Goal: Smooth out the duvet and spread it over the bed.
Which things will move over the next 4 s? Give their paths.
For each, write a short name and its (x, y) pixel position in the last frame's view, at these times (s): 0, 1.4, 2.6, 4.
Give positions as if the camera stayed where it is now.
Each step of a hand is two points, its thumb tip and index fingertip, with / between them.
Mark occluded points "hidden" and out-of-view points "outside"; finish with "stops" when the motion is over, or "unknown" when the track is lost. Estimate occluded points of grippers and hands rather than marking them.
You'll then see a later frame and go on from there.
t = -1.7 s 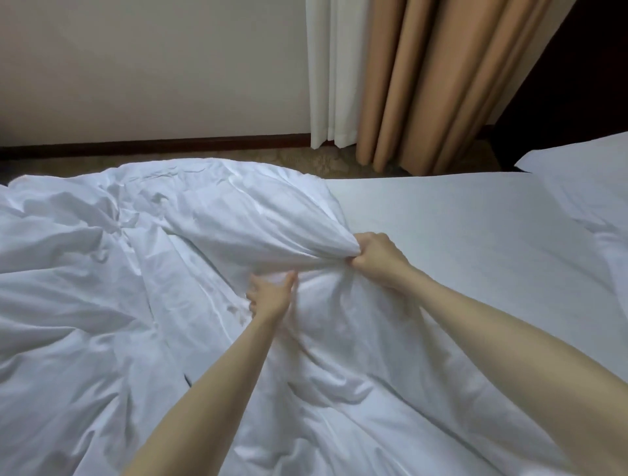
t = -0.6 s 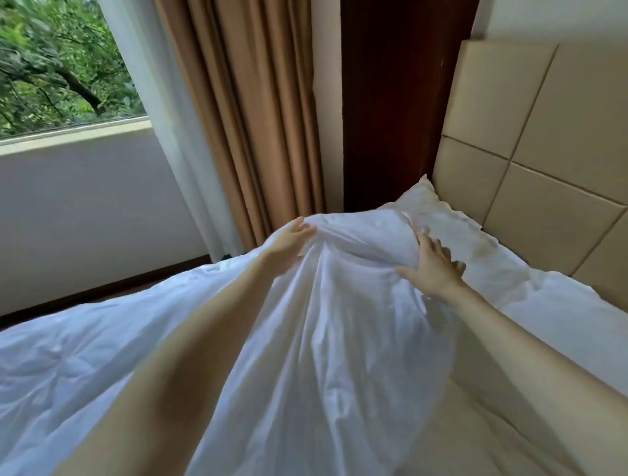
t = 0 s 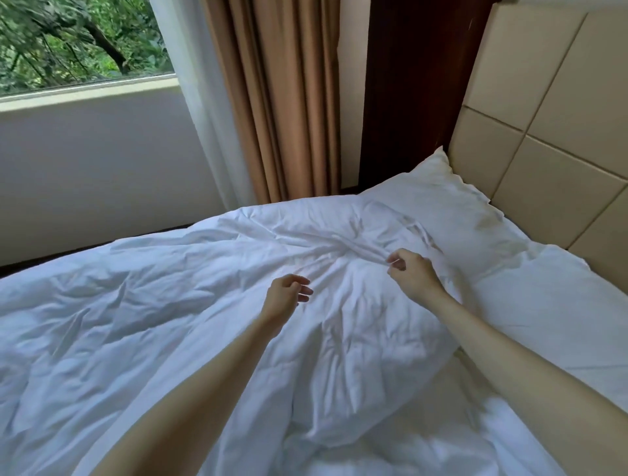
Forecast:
white duvet: (206, 329) (281, 362) (336, 431) (209, 372)
left hand: (294, 291)/(310, 286) (406, 385)/(412, 379) (535, 452)/(501, 392) outside
right hand: (395, 269)/(388, 264) (465, 387)/(479, 365) (579, 429)/(586, 442) outside

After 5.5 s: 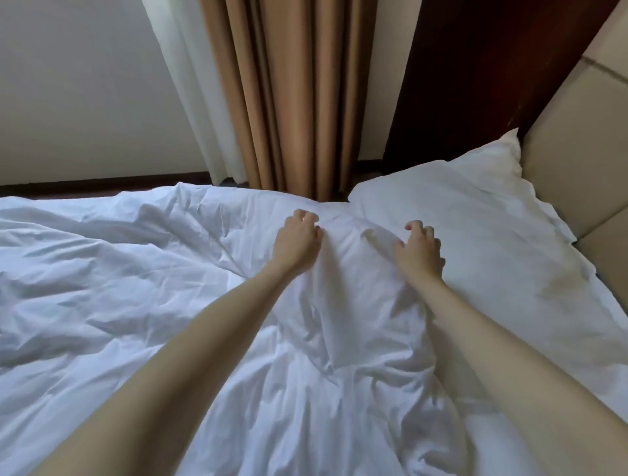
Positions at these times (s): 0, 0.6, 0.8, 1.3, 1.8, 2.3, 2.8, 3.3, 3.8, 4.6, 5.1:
white duvet: (177, 343) (203, 317) (181, 317) (179, 246) (209, 269) (162, 384) (162, 384) (162, 384) (162, 384) hidden hidden
left hand: (314, 226)/(314, 219) (315, 284)/(314, 282) (299, 293)/(297, 293) (273, 89)/(281, 95) (315, 180)/(311, 160) (280, 224)/(298, 227) outside outside outside unknown
right hand: (397, 239)/(408, 229) (369, 312)/(370, 314) (344, 301)/(349, 303) (372, 82)/(369, 68) (402, 183)/(410, 138) (400, 213)/(390, 214) outside outside outside unknown

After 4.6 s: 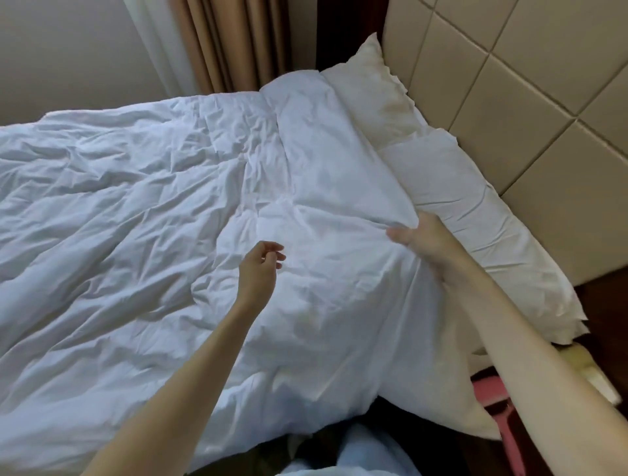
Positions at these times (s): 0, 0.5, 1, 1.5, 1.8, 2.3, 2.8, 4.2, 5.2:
white duvet: (186, 255) (210, 264) (238, 253) (255, 243) (237, 248) (177, 260) stops
left hand: (267, 257)/(282, 251) (298, 249)/(312, 244) (340, 264)/(353, 259) (373, 290)/(384, 287) (356, 301)/(367, 297) (332, 308)/(345, 303) (203, 367)/(218, 359) outside outside
right hand: (389, 232)/(387, 218) (461, 230)/(462, 232) (491, 276)/(492, 267) (455, 333)/(469, 319) (429, 345)/(429, 346) (410, 327)/(408, 329) (299, 320)/(296, 320) outside outside

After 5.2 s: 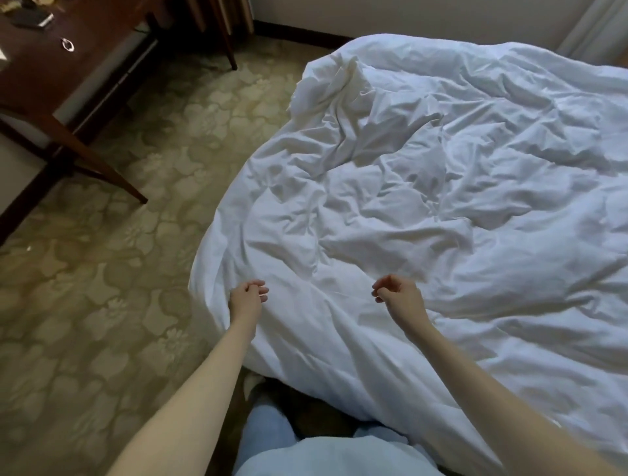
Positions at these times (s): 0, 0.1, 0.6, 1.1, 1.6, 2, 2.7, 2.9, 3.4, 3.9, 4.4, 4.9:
white duvet: (461, 226) (461, 226) (461, 226) (325, 234) (296, 240) (507, 240) (507, 240) (507, 240) (507, 240) (507, 240) (507, 240) (402, 138)
left hand: (251, 288)/(263, 285) (229, 284)/(242, 282) (190, 268)/(181, 263) (211, 271)/(216, 276) (141, 296)/(150, 298) (157, 280)/(170, 276) (266, 215)/(281, 222) (332, 204)/(346, 209) (385, 140)/(394, 142) (375, 72)/(369, 70) (382, 88)/(357, 77) (378, 99)/(353, 95)
right hand: (383, 296)/(375, 293) (360, 290)/(351, 286) (250, 282)/(274, 268) (268, 290)/(268, 293) (201, 304)/(205, 315) (211, 312)/(214, 305) (369, 270)/(360, 262) (463, 253)/(452, 248) (498, 167)/(488, 165) (473, 78)/(467, 72) (423, 82)/(436, 52) (418, 76)/(423, 67)

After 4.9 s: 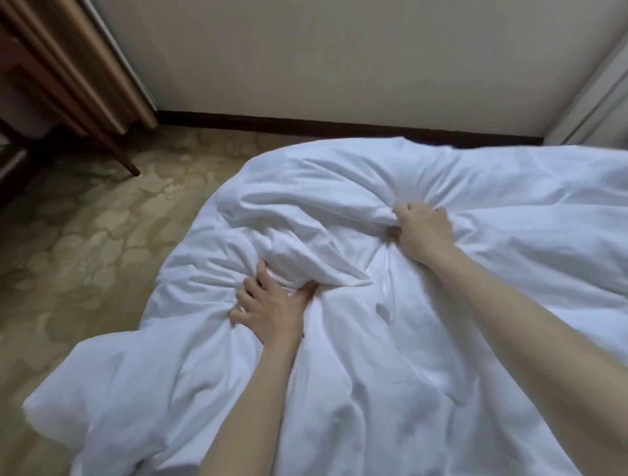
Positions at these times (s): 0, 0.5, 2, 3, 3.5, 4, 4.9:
white duvet: (383, 329) (417, 384) outside (468, 372) (471, 451) stops
left hand: (319, 285)/(264, 277) (265, 313)/(262, 332) (178, 251)/(209, 236) (247, 234)/(240, 215) (203, 347)/(211, 307) (189, 446)/(185, 398) (415, 162)/(411, 143)
right hand: (393, 225)/(399, 204) (406, 290)/(425, 300) (493, 176)/(471, 173) (421, 200)/(419, 164) (429, 345)/(411, 311) (396, 440)/(382, 379) (584, 159)/(567, 144)

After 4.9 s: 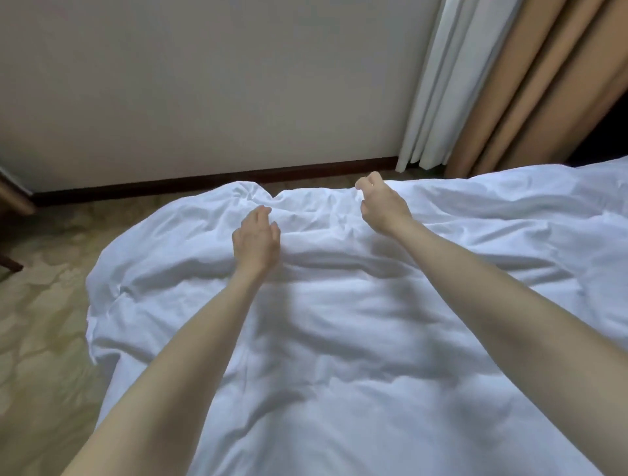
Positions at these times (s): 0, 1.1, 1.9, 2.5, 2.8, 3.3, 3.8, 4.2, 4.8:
white duvet: (363, 334) (355, 288) (352, 297) (356, 292) (355, 297) (375, 298) (386, 296) (382, 326) (371, 364)
left hand: (270, 223)/(266, 208) (293, 172)/(297, 171) (331, 232)/(338, 212) (280, 212)/(270, 210) (340, 218)/(332, 210) (349, 229)/(344, 214) (349, 230)/(346, 217) (352, 246)/(347, 248) (146, 372)/(124, 368)
right hand: (374, 199)/(365, 190) (385, 165)/(387, 166) (370, 245)/(370, 227) (376, 253)/(374, 233) (375, 253)/(373, 233) (395, 218)/(394, 199) (432, 215)/(435, 205) (404, 263)/(402, 248) (391, 321)/(403, 298)

